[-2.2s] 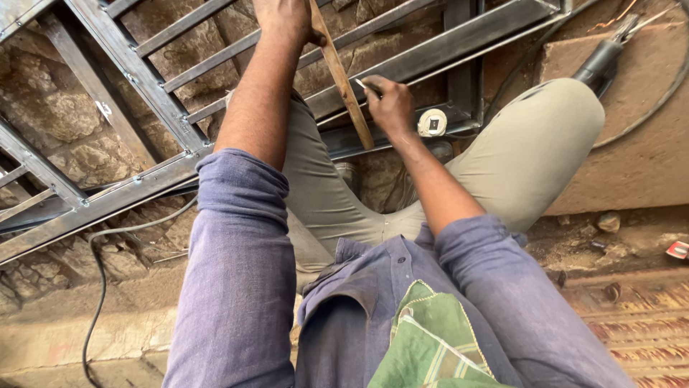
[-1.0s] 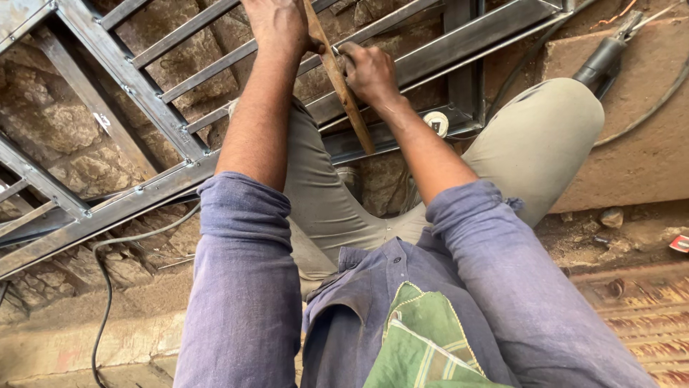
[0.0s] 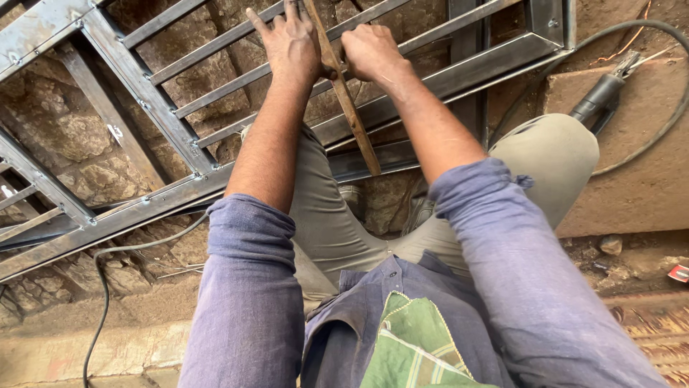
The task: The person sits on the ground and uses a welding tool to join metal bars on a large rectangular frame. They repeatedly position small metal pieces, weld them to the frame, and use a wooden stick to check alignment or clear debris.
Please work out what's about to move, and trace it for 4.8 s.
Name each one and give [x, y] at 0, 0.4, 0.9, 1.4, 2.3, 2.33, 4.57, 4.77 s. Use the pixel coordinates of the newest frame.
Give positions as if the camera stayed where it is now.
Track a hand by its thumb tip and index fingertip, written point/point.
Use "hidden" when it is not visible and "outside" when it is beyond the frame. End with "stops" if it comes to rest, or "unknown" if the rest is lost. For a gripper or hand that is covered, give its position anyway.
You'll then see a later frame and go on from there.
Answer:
long wooden stick: [338, 80] [338, 79] [338, 80] [338, 79] [330, 61] [330, 59] [317, 19] [314, 13]
small white marking chalk: [335, 48] [331, 34] [339, 54] [347, 73] outside outside hidden outside
left hand: [331, 76]/[297, 12] [333, 79]/[296, 7] [331, 76]/[295, 5] [332, 76]/[298, 14] [325, 62]/[300, 12] [324, 60]/[300, 8] [333, 57]/[296, 3] [327, 44]/outside
right hand: [355, 57]/[355, 55] [337, 37]/[334, 25] [341, 33]/[339, 36] [367, 74]/[361, 75] outside outside outside outside

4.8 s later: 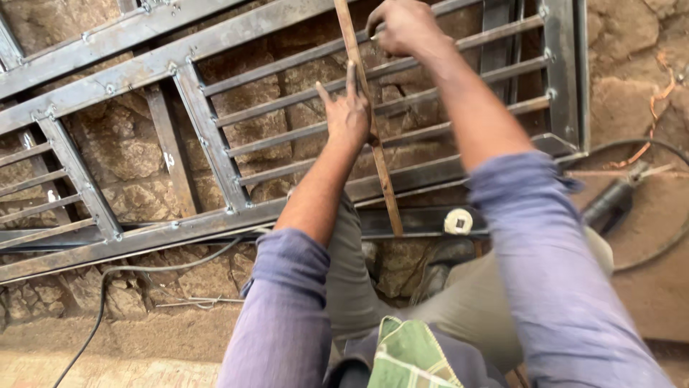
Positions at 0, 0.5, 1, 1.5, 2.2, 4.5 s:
long wooden stick: [367, 108] [350, 133] [200, 194] [193, 176] [201, 174] [201, 174]
small white marking chalk: [375, 36] outside hidden hidden hidden hidden
left hand: [371, 131]/[352, 89] [351, 102]/[341, 105] [205, 155]/[195, 157] [198, 185]/[178, 182] [306, 211]/[287, 184] unknown
right hand: [387, 33]/[373, 27] outside outside outside [510, 302]/[527, 296] [413, 187]/[418, 173]

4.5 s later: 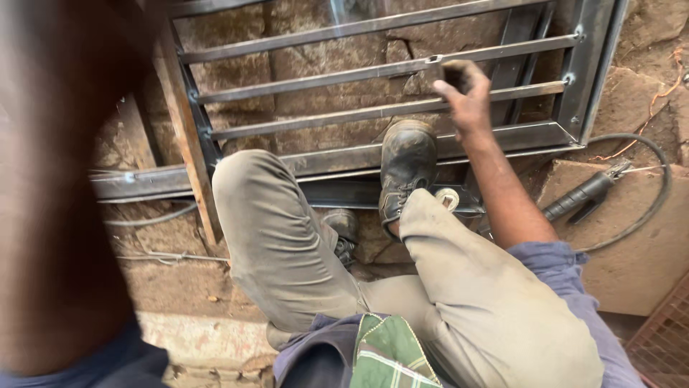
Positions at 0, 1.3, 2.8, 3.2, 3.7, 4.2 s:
black welding electrode holder: [587, 192] [587, 192] [587, 192] [587, 192] [587, 192] [610, 182]
short grey metal tube piece: [441, 65] [438, 33] outside outside stops
right hand: [434, 85]/[444, 67] [441, 39]/[449, 27] [603, 164]/[631, 149] [618, 203]/[652, 201] [599, 203]/[622, 210] [600, 198]/[611, 198]

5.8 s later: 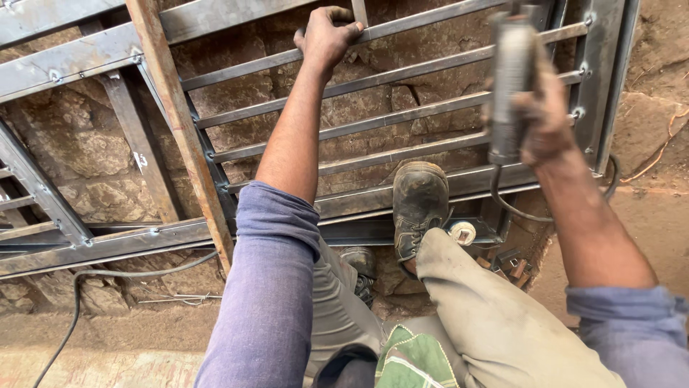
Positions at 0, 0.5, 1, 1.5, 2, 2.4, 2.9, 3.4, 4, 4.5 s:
black welding electrode holder: [512, 81] [426, 36] [409, 35] [399, 41] [397, 41] [395, 41] [394, 40] [399, 36] [393, 41] [391, 42]
right hand: [519, 99]/[514, 28] [406, 100]/[450, 8] [396, 96]/[433, 9] [393, 105]/[420, 20] [391, 105]/[417, 22] [391, 106]/[416, 23] [391, 103]/[415, 22] [393, 101]/[421, 17] [392, 107]/[415, 25] [389, 106]/[411, 23]

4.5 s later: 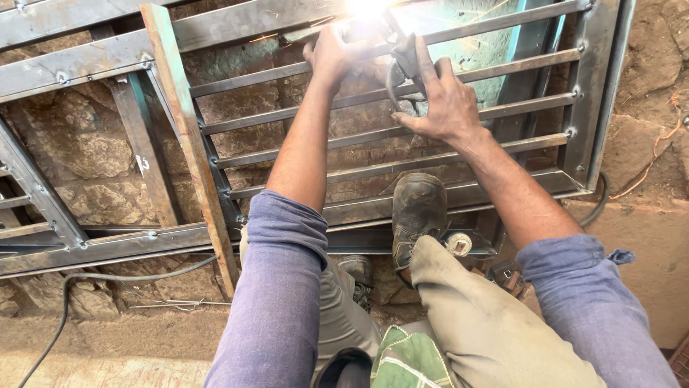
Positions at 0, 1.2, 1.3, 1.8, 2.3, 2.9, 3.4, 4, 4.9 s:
black welding electrode holder: [408, 58] [462, 77] [462, 80] [468, 85] [463, 85] [543, 117] [430, 92] [423, 89] [422, 88]
left hand: [359, 45]/[352, 37] [371, 42]/[357, 27] [369, 43]/[357, 27] [367, 45]/[353, 29] [373, 38]/[369, 49] [365, 34]/[362, 27] [354, 42]/[343, 25] [343, 53]/[323, 44] [341, 49]/[317, 41]
right hand: [396, 117]/[421, 39] [426, 126]/[480, 54] [426, 129]/[479, 59] [429, 134]/[483, 65] [427, 135]/[478, 66] [486, 153]/[558, 102] [409, 147]/[443, 75] [406, 146]/[434, 76] [404, 145]/[432, 73]

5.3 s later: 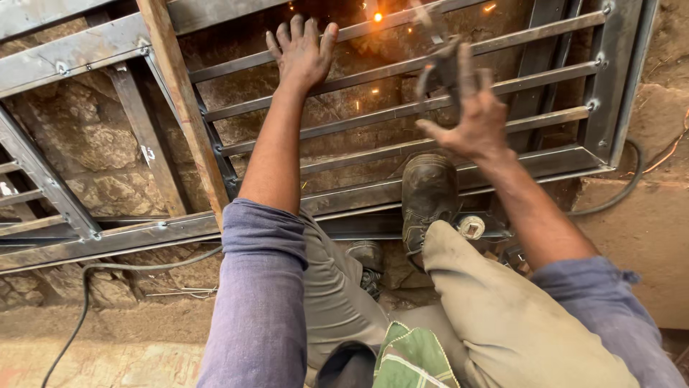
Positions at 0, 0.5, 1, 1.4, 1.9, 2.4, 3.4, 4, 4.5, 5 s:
black welding electrode holder: [446, 67] [659, 163] [650, 214] [638, 211] [626, 232] stops
short rusty metal tube piece: hidden hidden hidden hidden hidden [532, 266] [456, 155] [375, 96] [386, 98] [389, 98]
left hand: [334, 30]/[313, 20] [326, 27]/[312, 19] [319, 31]/[312, 21] [364, 99]/[355, 72] [366, 143]/[366, 120] [371, 135]/[366, 116] [450, 173]/[449, 154] [377, 103]/[371, 91] [387, 107]/[380, 98] [390, 116]/[382, 104]
right hand: [422, 125]/[472, 50] [595, 179]/[686, 162] [593, 206]/[674, 220] [590, 202]/[662, 214] [579, 260]/[594, 254] [534, 269]/[543, 261] [462, 156]/[462, 141] [541, 178]/[555, 161] [640, 236]/[682, 235] [603, 234]/[638, 237]

